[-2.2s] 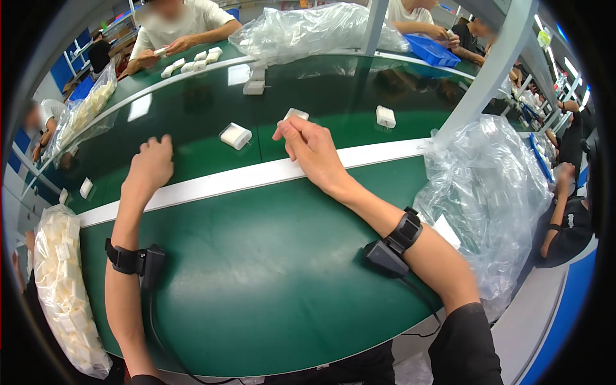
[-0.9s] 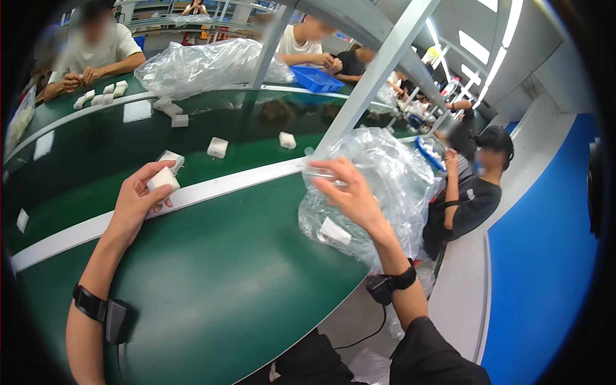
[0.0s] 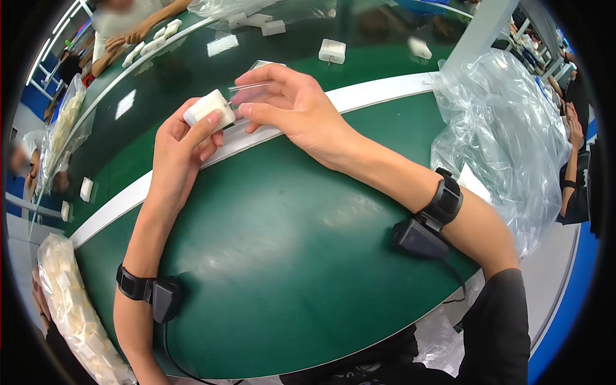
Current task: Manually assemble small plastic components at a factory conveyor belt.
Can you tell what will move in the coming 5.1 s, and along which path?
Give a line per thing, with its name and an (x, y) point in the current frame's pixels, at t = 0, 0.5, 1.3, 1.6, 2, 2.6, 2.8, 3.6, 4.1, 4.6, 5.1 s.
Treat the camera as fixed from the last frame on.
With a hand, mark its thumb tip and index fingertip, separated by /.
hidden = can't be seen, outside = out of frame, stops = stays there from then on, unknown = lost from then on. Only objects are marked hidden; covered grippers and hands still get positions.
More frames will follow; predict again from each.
white charger plug: (209, 111) (211, 125) (236, 112) (228, 108) (231, 106) (230, 113) (233, 117) (231, 111) (236, 113) (235, 118) (217, 130)
clear plastic sleeve: (250, 99) (237, 108) (240, 112) (232, 107) (235, 105) (232, 112) (235, 116) (234, 110) (239, 111) (238, 116) (217, 128)
left hand: (217, 109)/(221, 107) (212, 111)/(217, 112) (223, 125)/(222, 124) (218, 120)/(214, 100) (221, 125)/(216, 91) (211, 122)/(213, 103) (214, 126)/(217, 111) (214, 117)/(215, 98) (214, 122)/(217, 106) (219, 129)/(222, 104) (218, 152)/(210, 110)
right hand: (244, 108)/(241, 89) (245, 110)/(240, 95) (244, 111)/(237, 99) (240, 119)/(232, 95) (242, 122)/(233, 91) (240, 112)/(235, 104) (239, 114)/(234, 107) (238, 121)/(236, 106) (241, 112)/(241, 99) (237, 116)/(238, 109) (227, 154)/(223, 110)

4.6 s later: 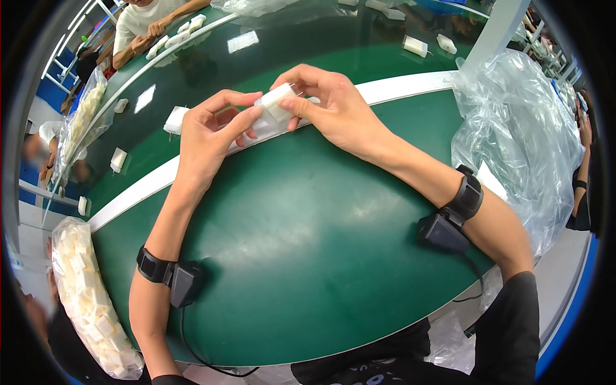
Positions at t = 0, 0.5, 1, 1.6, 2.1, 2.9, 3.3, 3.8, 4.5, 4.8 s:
white charger plug: (276, 103) (261, 111) (264, 97) (263, 102) (267, 100) (304, 52) stops
clear plastic sleeve: (279, 101) (261, 110) (264, 94) (264, 99) (267, 97) (303, 51) stops
white charger plug: (118, 160) (118, 160) (118, 160) (118, 160) (118, 160) (172, 119) (239, 106) (237, 97) (252, 100) (243, 100)
left hand: (259, 113)/(261, 91) (259, 133)/(250, 95) (262, 129)/(250, 75) (262, 128)/(252, 80) (271, 128)/(257, 79) (174, 119)/(171, 94) (241, 103)/(239, 85) (259, 97)/(261, 85) (258, 111)/(256, 81) (241, 101)/(243, 84)
right hand: (280, 101)/(278, 95) (271, 134)/(265, 94) (276, 123)/(268, 75) (275, 126)/(265, 78) (280, 123)/(267, 80) (283, 101)/(288, 86) (380, 113)/(380, 99) (514, 130)/(519, 116) (449, 124)/(440, 94) (270, 106)/(262, 89)

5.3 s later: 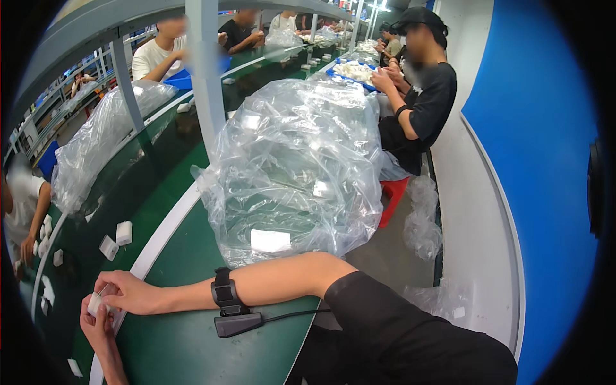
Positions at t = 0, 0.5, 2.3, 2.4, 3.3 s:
white charger plug: (97, 305) (109, 308) (99, 318) (100, 319) (111, 295)
clear plastic sleeve: (106, 294) (113, 290) (121, 287) (122, 288) (113, 292)
left hand: (101, 301)/(95, 290) (102, 296)/(109, 297) (114, 299)/(113, 292) (114, 300)/(114, 292) (98, 300)/(93, 287)
right hand: (107, 300)/(102, 291) (112, 294)/(106, 283) (119, 290)/(116, 284) (120, 289)/(117, 284) (118, 297)/(108, 284)

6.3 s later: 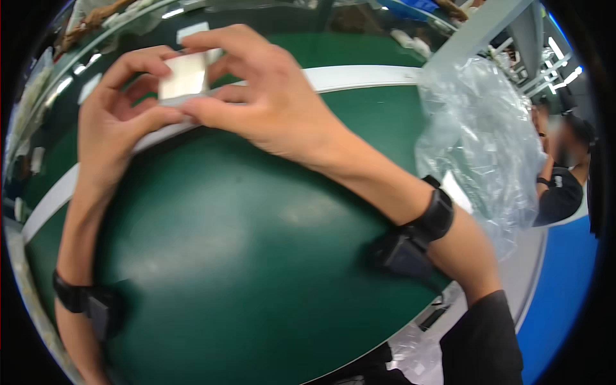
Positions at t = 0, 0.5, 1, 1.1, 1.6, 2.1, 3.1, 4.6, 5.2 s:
white charger plug: (183, 79) (146, 7) (103, 41) (109, 45) (94, 38) outside stops
clear plastic sleeve: (183, 76) (149, 3) (106, 37) (112, 42) (98, 34) outside stops
white charger plug: (90, 121) (90, 121) (90, 121) (90, 121) (90, 121) (90, 121) (252, 63) (189, 90) (196, 85)
left hand: (173, 116)/(165, 73) (185, 100)/(174, 29) (172, 106)/(173, 55) (172, 106)/(175, 55) (168, 121)/(173, 66) (164, 105)/(156, 54) (166, 87)/(177, 63) (178, 91)/(184, 76) (178, 82)/(187, 60)
right hand: (188, 107)/(189, 48) (199, 100)/(191, 33) (182, 111)/(183, 48) (187, 109)/(185, 47) (192, 115)/(188, 58) (221, 91)/(228, 38) (265, 68)/(281, 41) (456, 148)/(455, 142) (479, 137)/(481, 126)

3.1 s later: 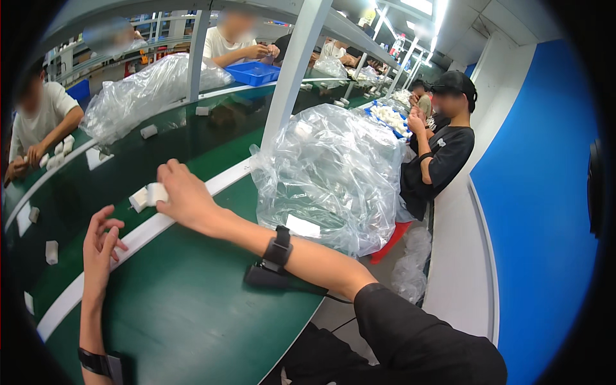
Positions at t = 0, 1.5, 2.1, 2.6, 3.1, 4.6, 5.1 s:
white charger plug: (157, 193) (119, 228) (121, 224) (119, 229) (117, 230) (131, 224) (132, 221)
clear plastic sleeve: hidden hidden hidden (141, 229) (134, 220) stops
left hand: (115, 231)/(114, 214) (122, 233)/(121, 222) (122, 228)/(120, 211) (118, 230)/(118, 220) (112, 228)/(115, 223) (124, 236)/(121, 229) (124, 234)/(115, 211)
right hand: (163, 203)/(166, 183) (304, 193)/(303, 190) (335, 168)/(333, 159) (149, 232)/(145, 224) (137, 220)/(129, 209) (137, 228)/(134, 216) (138, 232)/(129, 206)

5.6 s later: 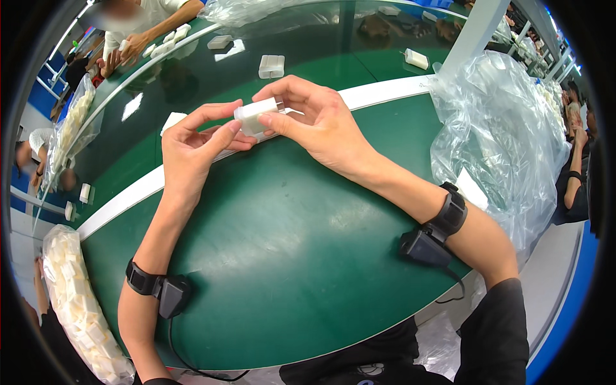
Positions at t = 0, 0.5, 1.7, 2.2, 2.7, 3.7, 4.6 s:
white charger plug: (257, 116) (264, 121) (263, 126) (267, 137) (260, 129) (263, 127) (261, 115)
clear plastic sleeve: (260, 116) (267, 120) (266, 125) (268, 134) (259, 127) (262, 124) (261, 112)
left hand: (236, 123)/(240, 107) (243, 126)/(249, 115) (240, 130)/(245, 124) (253, 150)/(255, 115) (253, 153)/(248, 113) (264, 156)/(254, 106) (253, 135)/(238, 87)
right hand: (268, 118)/(259, 103) (269, 121)/(264, 110) (266, 122)/(262, 113) (265, 127)/(263, 104) (267, 156)/(258, 109) (277, 154)/(259, 100) (285, 141)/(272, 91)

